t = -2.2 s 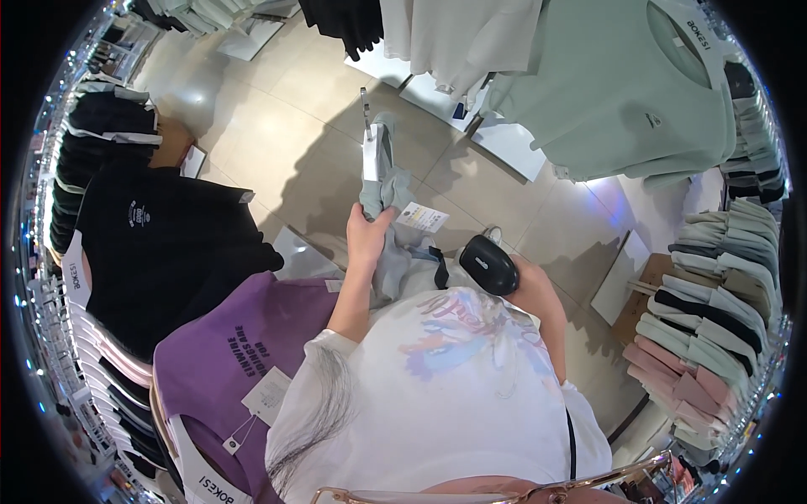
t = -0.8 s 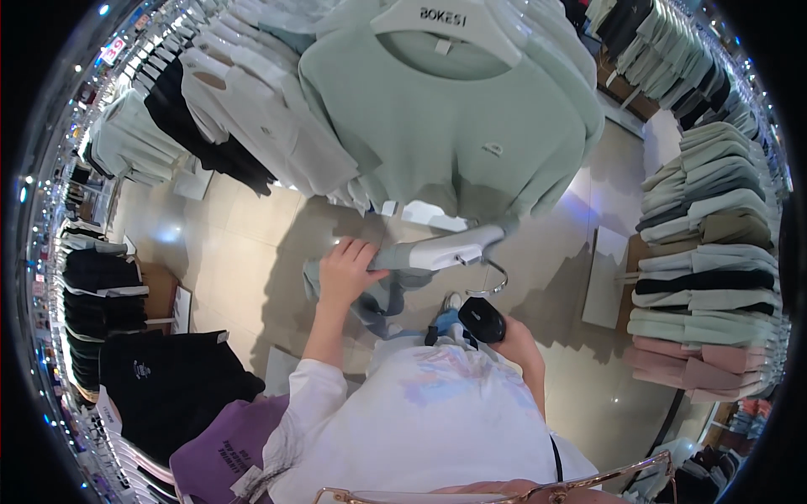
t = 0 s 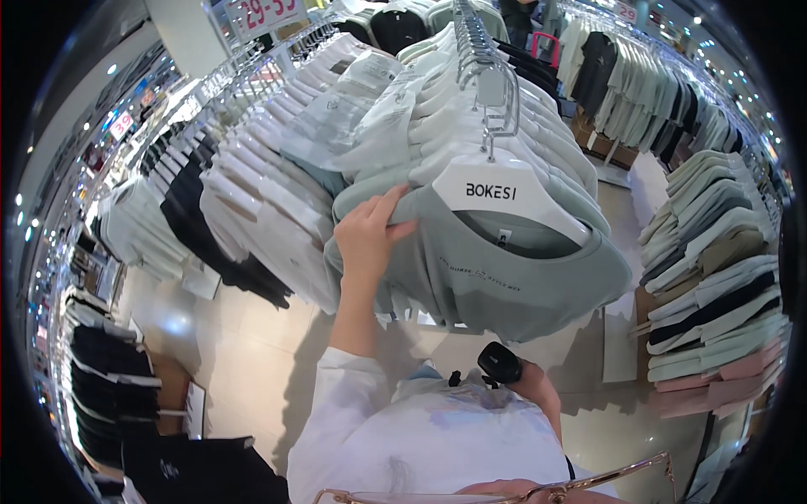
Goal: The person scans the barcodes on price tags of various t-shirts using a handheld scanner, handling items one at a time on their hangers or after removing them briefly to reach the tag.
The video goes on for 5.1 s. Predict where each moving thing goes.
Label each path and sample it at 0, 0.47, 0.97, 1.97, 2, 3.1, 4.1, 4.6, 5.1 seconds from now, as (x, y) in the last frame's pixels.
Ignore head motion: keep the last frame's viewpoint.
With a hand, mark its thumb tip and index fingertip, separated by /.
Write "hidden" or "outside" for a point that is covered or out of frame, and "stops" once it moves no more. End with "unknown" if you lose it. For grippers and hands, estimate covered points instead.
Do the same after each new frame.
black handheld barcode scanner: (499, 363) (457, 370) (454, 386) (389, 413) (382, 407) (325, 361) (291, 366) (250, 393) (249, 367)
gray-green t-shirt on hanger: (494, 275) (466, 273) (438, 277) stops
white t-shirt on hanger: (262, 249) (262, 249) (262, 249) (262, 249) (262, 249) (252, 246) (290, 328) (270, 354) (220, 358)
left hand: (412, 222)/(400, 190) (411, 222)/(399, 197) (358, 291)/(349, 280) (289, 377)/(288, 372) (282, 372)/(282, 367) (203, 185)/(192, 173) (247, 368)/(244, 357) (267, 402)/(263, 385) (218, 367)/(217, 364)
right hand: (505, 382)/(508, 365) (459, 385)/(466, 371) (457, 406)/(463, 386) (395, 430)/(400, 412) (390, 424)/(394, 407) (322, 379)/(338, 362) (295, 387)/(291, 356) (261, 408)/(250, 392) (252, 387)/(252, 376)

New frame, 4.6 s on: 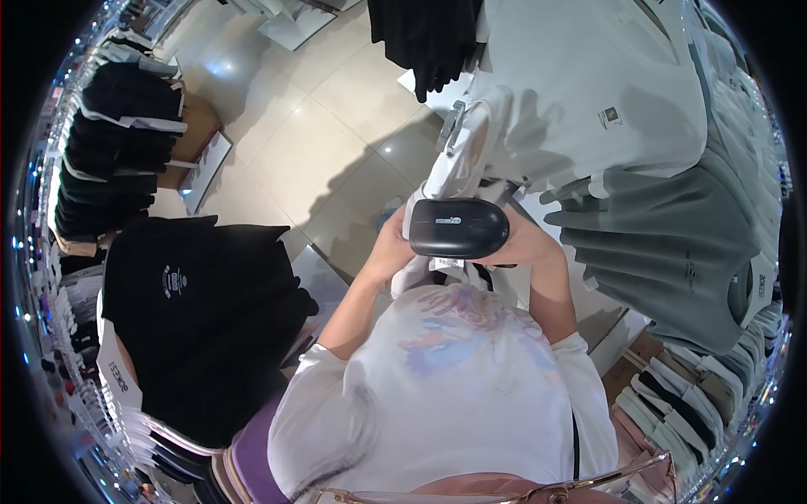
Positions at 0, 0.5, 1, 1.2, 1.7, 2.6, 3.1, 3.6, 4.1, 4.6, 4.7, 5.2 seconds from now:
black handheld barcode scanner: (458, 228) (439, 173) (376, 156) (386, 153) (501, 199) (519, 175) (509, 139) (491, 153) (428, 145) (374, 107) (369, 102) (416, 94)
white t-shirt on hanger: (456, 164) (341, 117) (315, 98) (327, 91) (398, 110) (621, 64) (594, 25) (561, 27) stops
black logo t-shirt on hanger: (422, 38) (422, 38) (422, 38) (422, 38) (422, 38) (422, 38) (422, 38) (422, 38) (422, 38) (422, 38) (422, 38) outside
left hand: (442, 237)/(434, 203) (353, 138)/(345, 131) (330, 113)/(320, 108) (336, 113)/(328, 107) (362, 140)/(358, 122) outside outside (444, 77)/(448, 64) (368, 115)/(367, 102) (294, 48)/(298, 44) (288, 36)/(292, 33) outside
right hand: (474, 262)/(456, 224) (432, 205)/(438, 187) (365, 185)/(379, 173) (379, 179)/(390, 163) (492, 223)/(501, 209) (508, 193)/(519, 183) (497, 152)/(510, 152) (487, 172)/(499, 164) (428, 164)/(437, 153) (366, 118)/(383, 116) (358, 112)/(376, 111) (404, 104)/(419, 104)

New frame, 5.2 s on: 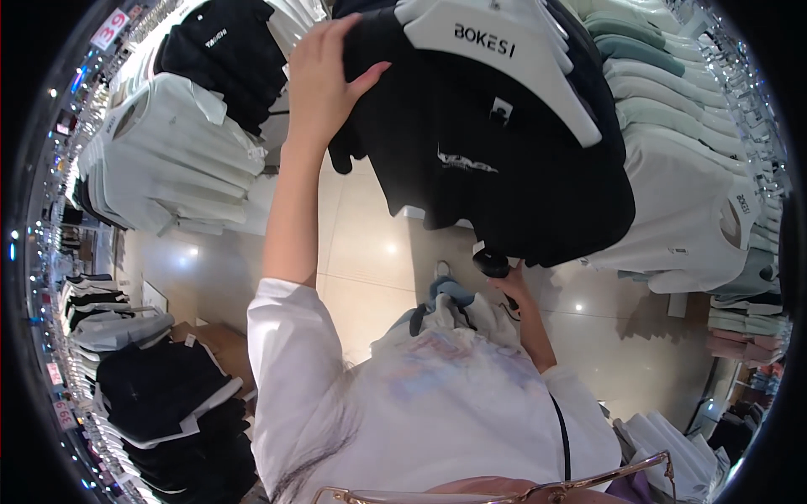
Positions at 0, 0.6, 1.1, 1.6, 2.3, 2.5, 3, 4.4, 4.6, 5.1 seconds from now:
black handheld barcode scanner: (490, 262) (499, 276) (489, 411) (447, 425) (505, 405) (480, 391) (387, 358) (393, 343) (414, 340) (460, 307)
black logo t-shirt on hanger: (479, 151) (483, 174) (456, 309) (524, 327) (444, 331) (393, 330) (369, 301) (332, 282) (341, 283) (379, 270)
left hand: (378, 63)/(356, 24) (359, 56)/(347, 28) (377, 287)/(379, 260) (431, 384)/(448, 362) (431, 333)/(430, 320) (374, 303)/(375, 297) (337, 319)/(350, 304) (314, 292)/(332, 276) (332, 289)/(343, 276) (335, 289)/(325, 263)
right hand: (490, 280)/(497, 268) (494, 284)/(505, 280) (480, 416)/(495, 389) (438, 451)/(459, 413) (492, 427)/(501, 412) (467, 414)/(477, 396) (391, 376)/(395, 349) (401, 361)/(411, 346) (420, 361)/(429, 344) (469, 326)/(476, 312)

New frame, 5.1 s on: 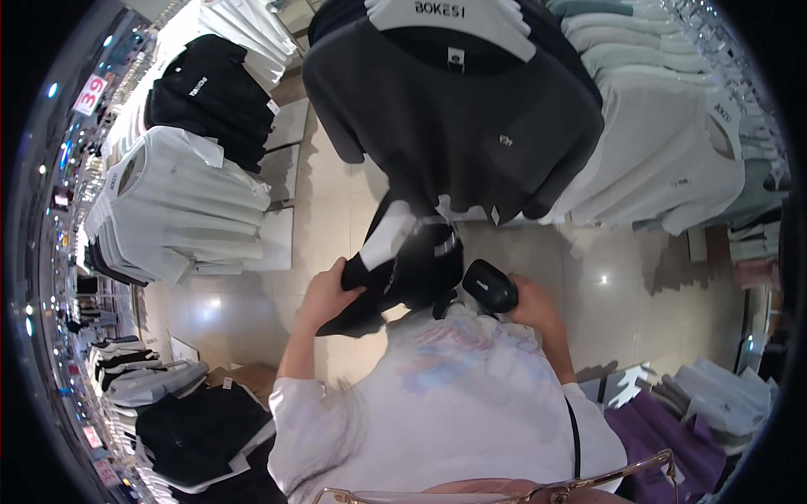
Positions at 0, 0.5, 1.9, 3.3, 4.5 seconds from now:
black handheld barcode scanner: (489, 286) (512, 258) (420, 249) (242, 187) (243, 156)
black logo t-shirt on hanger: (403, 265) (440, 194) (381, 159) stops
pale mint t-shirt on hanger: (179, 208) (179, 208) (179, 208) (170, 212) (164, 191)
left hand: (363, 293)/(349, 269) (327, 160)/(314, 127) (386, 329)/(383, 330) (131, 245)/(120, 246) (118, 241)/(110, 239)
right hand: (502, 303)/(506, 288) (524, 274)/(521, 249) (438, 254)/(425, 238) (251, 185)/(246, 180) (248, 149)/(243, 154)

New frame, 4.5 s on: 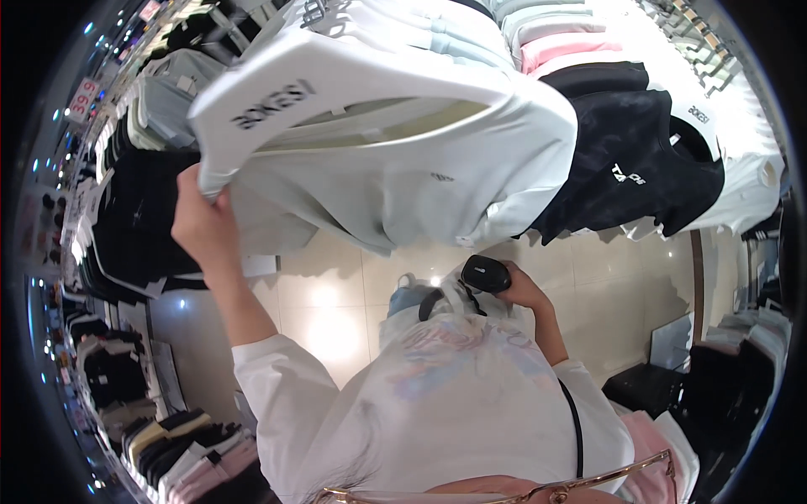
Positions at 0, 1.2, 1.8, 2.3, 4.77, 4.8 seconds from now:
black handheld barcode scanner: (485, 273) (334, 380) (352, 383) (360, 388) (469, 271) (472, 276)
pale mint t-shirt on hanger: (391, 176) (311, 332) (295, 399) (303, 404) (371, 184) (371, 184)
left hand: (218, 181)/(202, 166) (346, 392)/(331, 377) (299, 397)/(293, 395) (300, 396)/(295, 395) (325, 206)/(312, 199) (348, 221)/(338, 213)
right hand: (494, 290)/(492, 270) (364, 388)/(329, 379) (368, 395)/(354, 372) (376, 404)/(363, 382) (477, 301)/(480, 267) (475, 305)/(480, 271)

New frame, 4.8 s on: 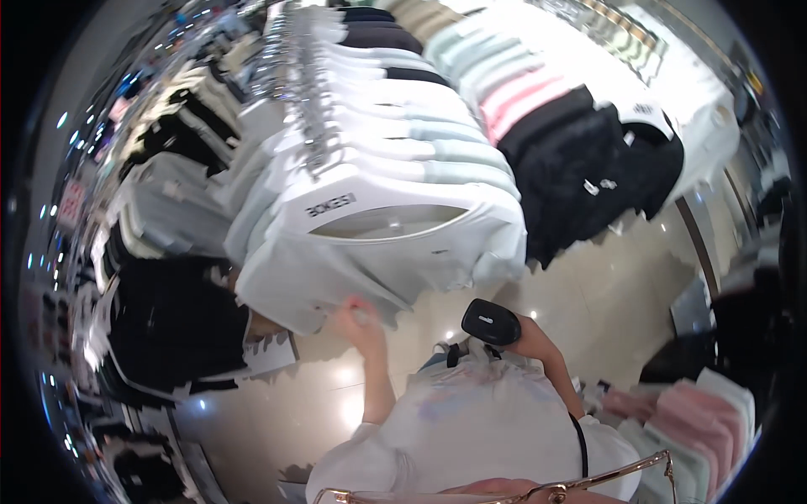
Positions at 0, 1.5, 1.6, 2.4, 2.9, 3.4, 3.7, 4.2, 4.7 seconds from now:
black handheld barcode scanner: (490, 323) (595, 295) (596, 285) (666, 255) (625, 349) (562, 332) (577, 351) (590, 327) (633, 286)
black TAGUCHI t-shirt on hanger: (599, 186) (548, 190) (553, 194) (562, 247) (532, 315) (496, 373) (496, 379) (503, 363) (552, 302)
left hand: (368, 305)/(358, 299) (549, 133)/(548, 109) (548, 132)/(549, 108) (585, 314)/(570, 306) (616, 357)/(591, 337) (514, 375)/(496, 372) (492, 376)/(477, 376) (528, 355)/(504, 352) (583, 327)/(568, 315)
right hand: (501, 347)/(497, 317) (603, 310)/(602, 294) (604, 300)/(603, 284) (672, 264)/(662, 249) (645, 334)/(632, 339) (586, 346)/(568, 331) (597, 359)/(582, 344) (607, 335)/(594, 321) (647, 296)/(638, 283)

